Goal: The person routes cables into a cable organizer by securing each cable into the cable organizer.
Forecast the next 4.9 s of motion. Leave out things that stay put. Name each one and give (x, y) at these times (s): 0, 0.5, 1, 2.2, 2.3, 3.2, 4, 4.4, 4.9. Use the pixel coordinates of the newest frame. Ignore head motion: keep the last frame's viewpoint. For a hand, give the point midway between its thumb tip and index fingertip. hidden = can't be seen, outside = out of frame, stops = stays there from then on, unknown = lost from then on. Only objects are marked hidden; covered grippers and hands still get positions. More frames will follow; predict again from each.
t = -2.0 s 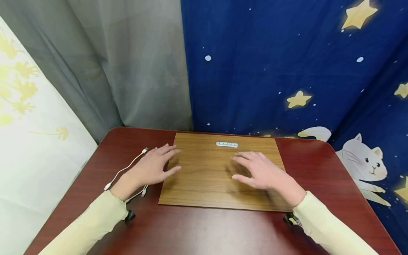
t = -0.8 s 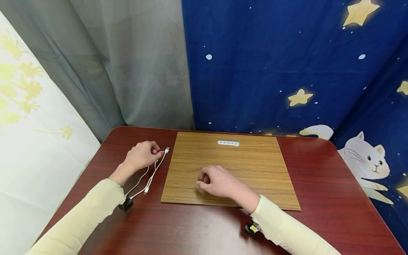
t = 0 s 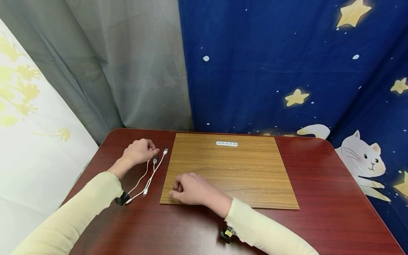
short white USB cable: (154, 172) (154, 172) (154, 172) (154, 172) (154, 172) (155, 164) (154, 163) (153, 162) (150, 162)
left hand: (151, 151) (154, 149) (157, 149) (157, 152) (157, 152) (160, 153) (159, 153) (158, 154) (156, 150)
right hand: (170, 193) (161, 194) (156, 193) (143, 196) (142, 196) (143, 194) (144, 195) (145, 195) (148, 194)

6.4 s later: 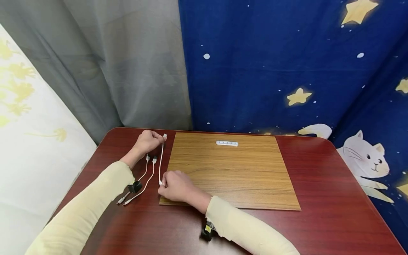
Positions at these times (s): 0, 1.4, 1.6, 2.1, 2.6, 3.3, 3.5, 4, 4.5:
short white USB cable: (161, 160) (171, 160) (172, 160) (174, 158) (179, 157) (187, 157) (189, 158) (193, 157) (195, 158)
left hand: (160, 140) (166, 138) (167, 138) (171, 137) (177, 135) (183, 136) (185, 136) (190, 137) (192, 137)
right hand: (160, 190) (175, 190) (175, 190) (176, 189) (181, 187) (187, 188) (190, 188) (193, 189) (195, 189)

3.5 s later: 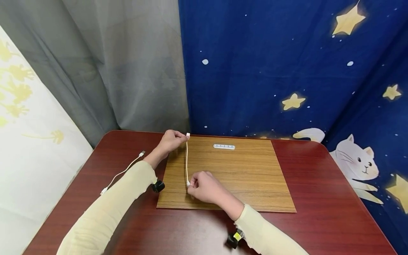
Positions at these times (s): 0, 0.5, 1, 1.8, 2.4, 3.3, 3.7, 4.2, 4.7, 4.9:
short white USB cable: (187, 160) (191, 160) (193, 160) (200, 158) (204, 157) (206, 157) (206, 157) (209, 156) stops
left hand: (183, 139) (188, 140) (190, 139) (198, 139) (201, 138) (202, 139) (202, 138) (205, 138) stops
right hand: (188, 190) (192, 191) (193, 190) (200, 188) (204, 186) (207, 185) (207, 185) (209, 184) stops

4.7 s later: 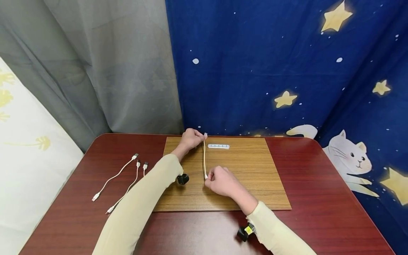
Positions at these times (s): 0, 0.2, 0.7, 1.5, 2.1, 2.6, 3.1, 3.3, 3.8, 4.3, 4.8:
short white USB cable: (205, 157) (205, 156) (207, 156) (208, 157) (210, 157) (212, 157) stops
left hand: (201, 139) (201, 139) (204, 139) (206, 140) (206, 141) (208, 141) (209, 142) (208, 142) (208, 142) (208, 142) (204, 138)
right hand: (205, 184) (206, 184) (207, 183) (210, 181) (210, 181) (214, 181) (218, 182) (217, 182) (211, 183) (210, 183) (210, 178)

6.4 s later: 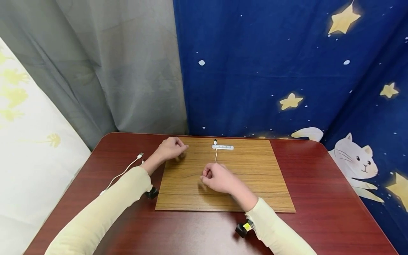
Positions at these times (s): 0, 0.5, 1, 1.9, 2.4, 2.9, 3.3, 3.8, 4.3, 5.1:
left hand: (182, 148) (166, 149) (156, 152) (148, 158) (145, 162) (144, 163) stops
right hand: (199, 179) (193, 181) (186, 185) (167, 193) (152, 199) (142, 205) (132, 210) (121, 213) stops

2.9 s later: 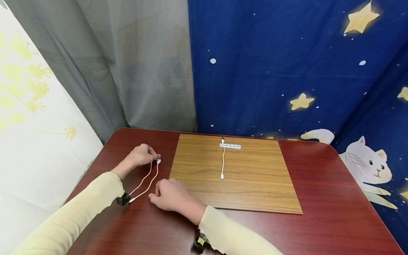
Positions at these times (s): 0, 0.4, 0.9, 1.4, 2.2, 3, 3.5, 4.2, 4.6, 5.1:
short white USB cable: (151, 183) (151, 183) (151, 183) (151, 183) (153, 179) (144, 178) (144, 178) (146, 176) (148, 174) (152, 170)
left hand: (153, 159) (153, 159) (153, 160) (152, 161) (153, 161) (154, 159) (152, 157) (151, 154) (152, 153) (154, 150)
right hand: (151, 198) (140, 203) (130, 206) (128, 205) (130, 204) (132, 207) (134, 207) (141, 205) (145, 203) (150, 198)

